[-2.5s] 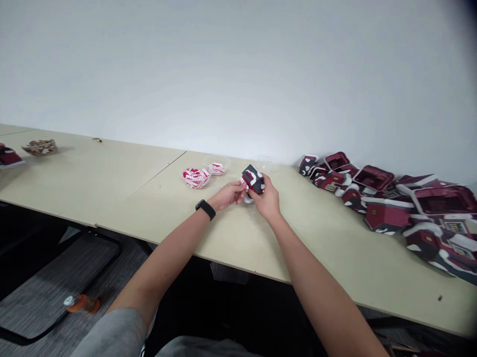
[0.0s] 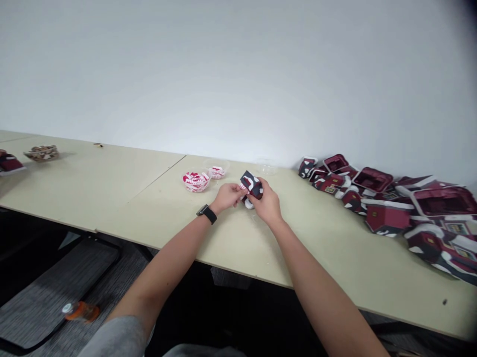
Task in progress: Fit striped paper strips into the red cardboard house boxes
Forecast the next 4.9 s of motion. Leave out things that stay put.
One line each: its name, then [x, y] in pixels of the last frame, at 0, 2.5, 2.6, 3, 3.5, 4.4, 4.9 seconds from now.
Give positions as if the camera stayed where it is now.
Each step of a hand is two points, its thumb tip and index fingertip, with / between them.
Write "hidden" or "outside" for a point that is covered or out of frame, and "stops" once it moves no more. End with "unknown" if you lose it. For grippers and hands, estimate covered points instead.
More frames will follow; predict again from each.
left hand: [249, 189]/[240, 197] [252, 200]/[248, 174] [251, 200]/[249, 176] [250, 200]/[249, 180] stops

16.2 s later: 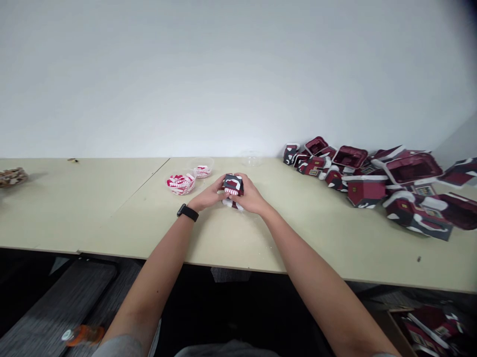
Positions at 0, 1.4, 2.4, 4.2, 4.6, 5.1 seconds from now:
right hand: [231, 196]/[232, 176] [231, 195]/[233, 177] [234, 190]/[237, 174] [241, 182]/[242, 172] stops

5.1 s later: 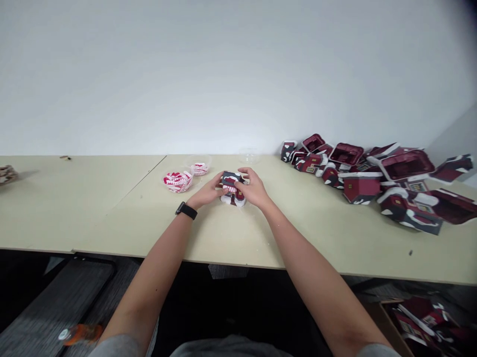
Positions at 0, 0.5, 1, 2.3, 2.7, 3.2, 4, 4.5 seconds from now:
right hand: [237, 182]/[238, 171] [239, 181]/[238, 172] [249, 174]/[247, 175] [230, 190]/[234, 172] stops

